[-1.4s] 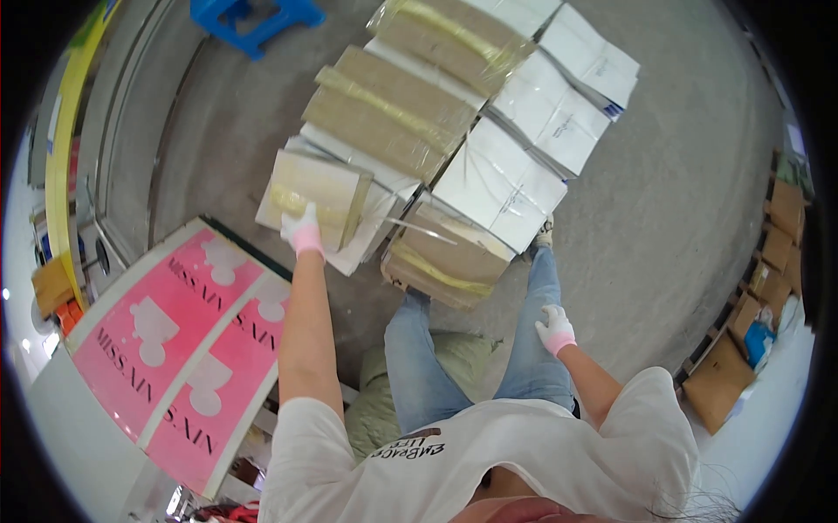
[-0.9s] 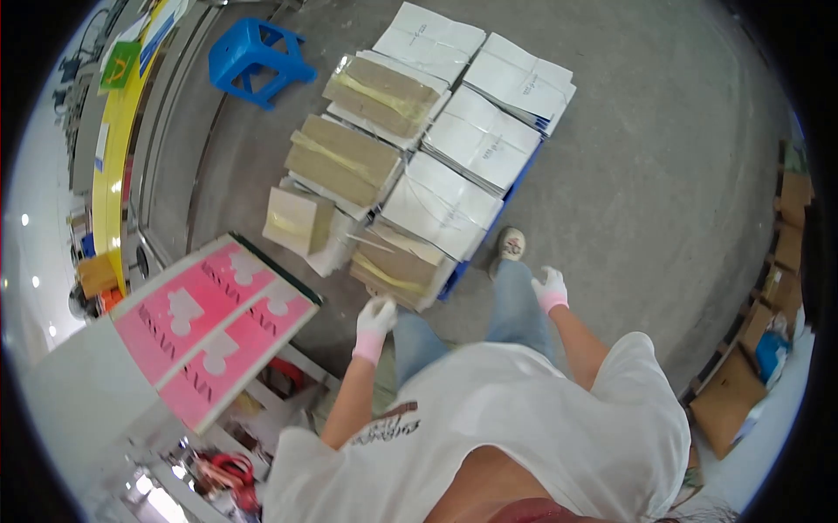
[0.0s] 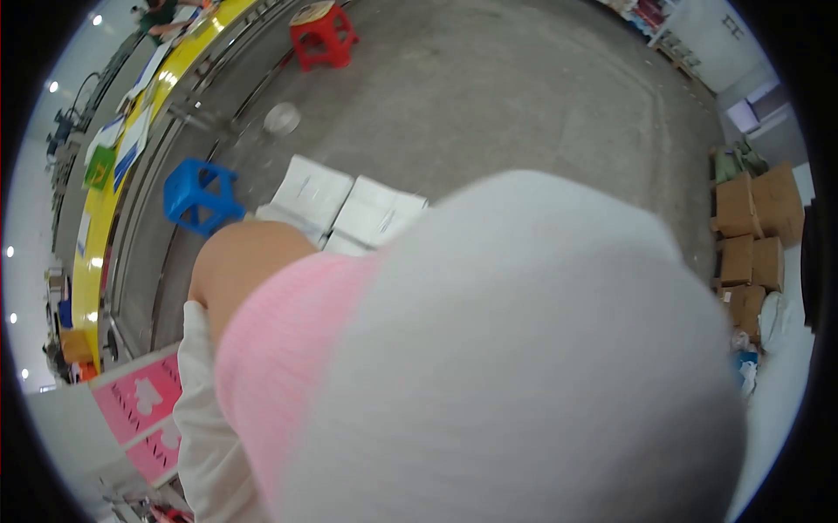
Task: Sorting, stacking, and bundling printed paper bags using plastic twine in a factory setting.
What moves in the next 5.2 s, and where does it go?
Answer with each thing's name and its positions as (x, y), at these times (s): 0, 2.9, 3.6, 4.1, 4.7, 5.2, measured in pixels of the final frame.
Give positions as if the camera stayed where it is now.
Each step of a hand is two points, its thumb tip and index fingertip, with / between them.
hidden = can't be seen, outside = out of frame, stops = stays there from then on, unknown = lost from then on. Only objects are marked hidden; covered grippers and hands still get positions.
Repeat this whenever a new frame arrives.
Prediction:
left hand: (666, 426)/(676, 399) outside outside outside outside outside
right hand: (502, 324)/(505, 319) outside outside outside outside outside

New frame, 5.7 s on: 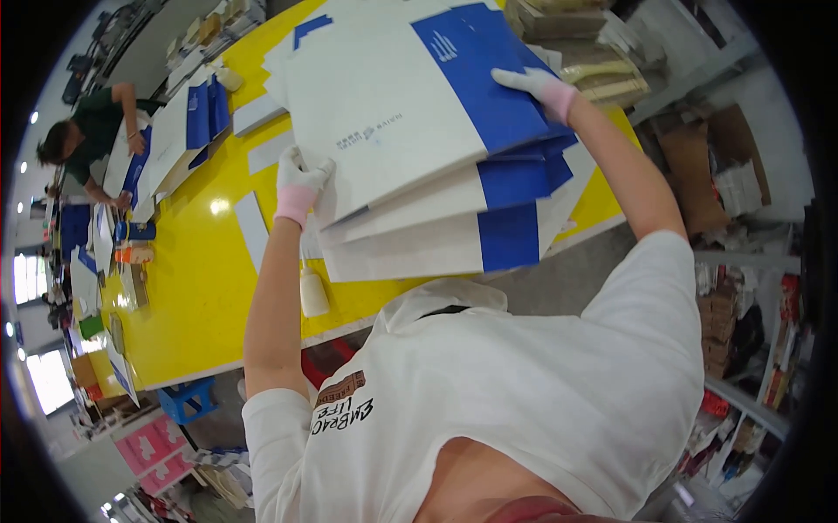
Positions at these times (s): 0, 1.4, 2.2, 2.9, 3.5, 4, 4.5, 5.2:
large stack of white and blue paper bags: (419, 111) (434, 103) (505, 157) (478, 156) (170, 314) (177, 388) (167, 346) (146, 323)
left hand: (333, 159)/(304, 146) (380, 120)/(355, 124) (451, 175)/(414, 148) (356, 203)/(351, 171) (210, 327)/(204, 321) (174, 441)/(168, 420) (135, 397)/(137, 378) (143, 347)/(113, 343)
right hand: (498, 78)/(493, 84) (515, 54)/(522, 66) (620, 191)/(606, 176) (669, 168)/(661, 116) (132, 343)/(112, 332) (174, 340)/(151, 350) (157, 310)/(132, 299) (153, 304)/(131, 298)

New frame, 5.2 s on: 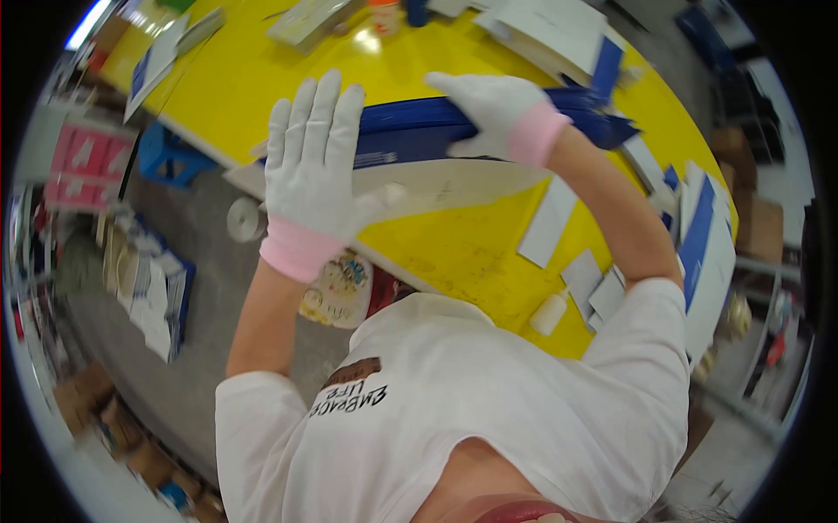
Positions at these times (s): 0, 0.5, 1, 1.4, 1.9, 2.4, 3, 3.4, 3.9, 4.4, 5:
large stack of white and blue paper bags: (432, 146) (462, 147) (443, 157) (439, 160) (423, 167) (386, 149) (381, 142) (384, 140) (393, 144) (392, 132) (389, 130)
small batch of white and blue paper bags: (707, 248) (707, 248) (707, 248) (707, 248) (707, 248) (705, 279) (707, 275) (709, 270) (734, 323) (496, 292) hidden
left hand: (392, 170)/(354, 86) (360, 172)/(355, 99) (363, 177)/(357, 98) (376, 164)/(370, 93) (364, 152)/(363, 102) (313, 137)/(302, 101) (306, 121)/(294, 84) (309, 121)/(294, 78) (341, 124)/(312, 92) (393, 102)/(361, 49) (366, 104)/(360, 57)
right hand: (463, 143)/(436, 80) (597, 96)/(548, 80) (667, 155)/(619, 104) (530, 158)/(541, 112) (662, 262)/(680, 256) (689, 306)/(699, 318) (694, 298)/(707, 308) (691, 291)/(698, 298) (729, 326)/(732, 307) (479, 275)/(475, 274) (360, 233)/(379, 183)

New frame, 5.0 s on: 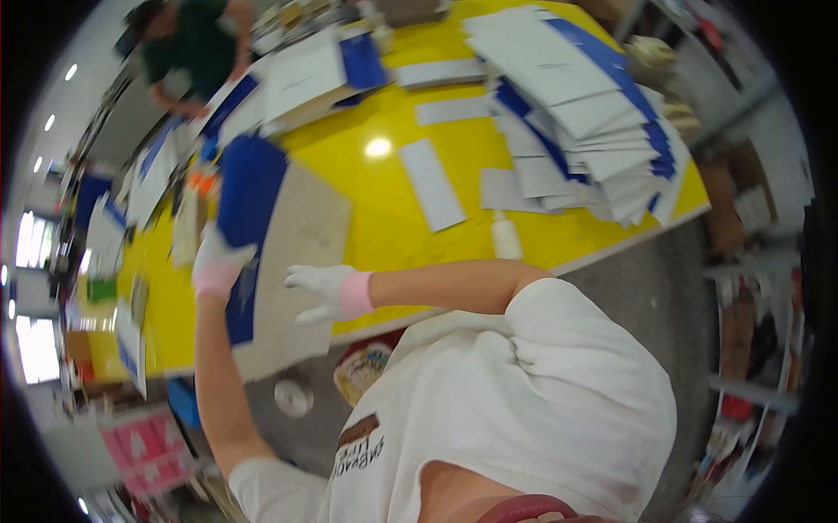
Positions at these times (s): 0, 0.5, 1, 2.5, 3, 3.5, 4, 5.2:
few white and blue paper bags: (557, 63) (563, 60) (557, 65) (660, 115) (606, 109) (601, 108) (602, 117) (634, 61)
left hand: (247, 248)/(221, 226) (242, 258)/(217, 239) (232, 277)/(215, 262) (231, 250)/(207, 238) (234, 246)/(211, 234) (237, 245)/(210, 231) (237, 246)/(211, 233) (237, 243)/(205, 227)
right hand: (302, 321)/(291, 283) (601, 79)/(616, 71) (601, 75)/(619, 58) (732, 79)/(739, 89) (675, 142)/(682, 149) (666, 158)/(699, 158) (674, 154)/(700, 155) (643, 74)/(646, 63)

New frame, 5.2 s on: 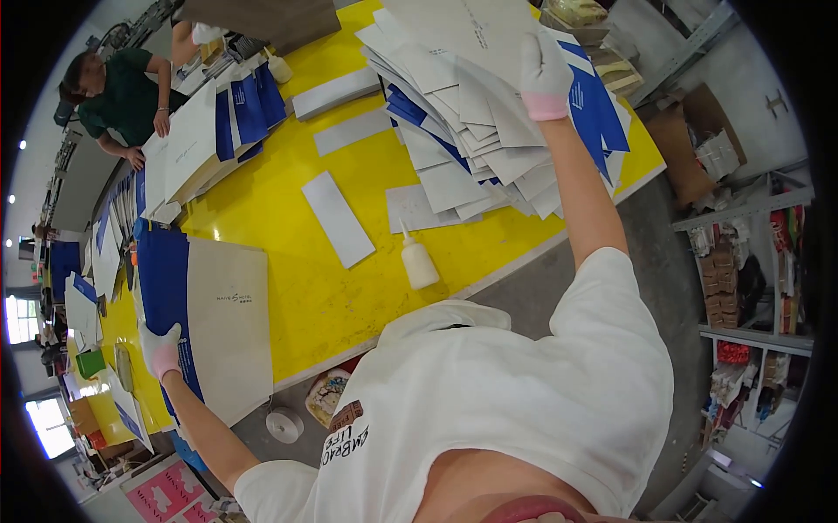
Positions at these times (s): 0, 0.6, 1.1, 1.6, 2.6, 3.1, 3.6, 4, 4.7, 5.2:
large stack of white and blue paper bags: (209, 320) (211, 320) (207, 321) (207, 326) (211, 321) (210, 323) (213, 327) (211, 323) (206, 329) (175, 336)
few white and blue paper bags: (484, 33) (613, 34) (548, 69) (525, 74) (517, 88) (505, 80) (593, 69) outside (457, 84) (229, 402)
left hand: (174, 327)/(147, 319) (171, 329)/(147, 322) (170, 332)/(148, 326) (170, 332)/(152, 328) (173, 328)/(151, 324) (170, 329)/(149, 326) (169, 332)/(148, 327) (168, 331)/(148, 327) (168, 333)/(150, 320) (151, 338)/(138, 325)
right hand: (525, 40)/(528, 24) (624, 67)/(622, 46) (590, 132)/(595, 109) (586, 152)/(579, 131) (577, 109)/(595, 106) (579, 96)/(576, 92) (687, 72)/(675, 71) (706, 39)/(697, 35) outside (222, 305)/(207, 330)

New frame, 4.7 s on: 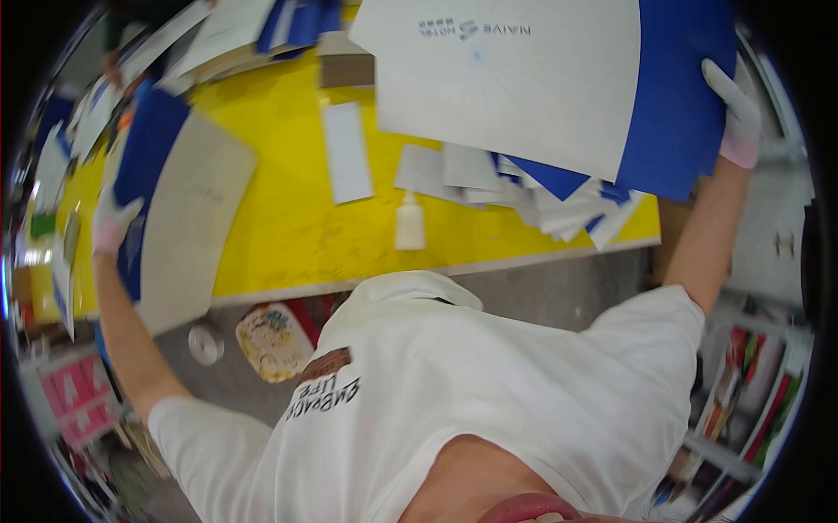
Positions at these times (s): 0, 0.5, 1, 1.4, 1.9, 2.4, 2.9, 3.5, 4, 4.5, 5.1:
large stack of white and blue paper bags: (177, 209) (142, 205) (161, 232) (165, 208) (194, 209) (190, 212) (179, 230) (185, 257) (189, 249) (171, 248) (171, 263)
few white and blue paper bags: (550, 85) (179, 295) (174, 272) hidden hidden hidden hidden hidden hidden hidden hidden
single white and blue paper bag: hidden (433, 47) (433, 47) (433, 47) (547, 78) (518, 58) hidden (50, 282) (49, 270) (68, 273) (68, 273)
left hand: (136, 199)/(123, 179) (117, 199)/(109, 180) (156, 208)/(156, 186) (162, 232)/(134, 183) (155, 230)/(127, 194) (156, 242)/(130, 211) (184, 231)/(166, 212) (194, 178)/(188, 160) (205, 164)/(198, 146) (180, 196)/(168, 185) (103, 326)/(104, 302)
right hand: (708, 60)/(699, 30) (223, 178)/(191, 202) (193, 199)/(170, 182) (179, 197)/(156, 174) (569, 133)/(598, 159) (541, 108)/(550, 103) outside unknown

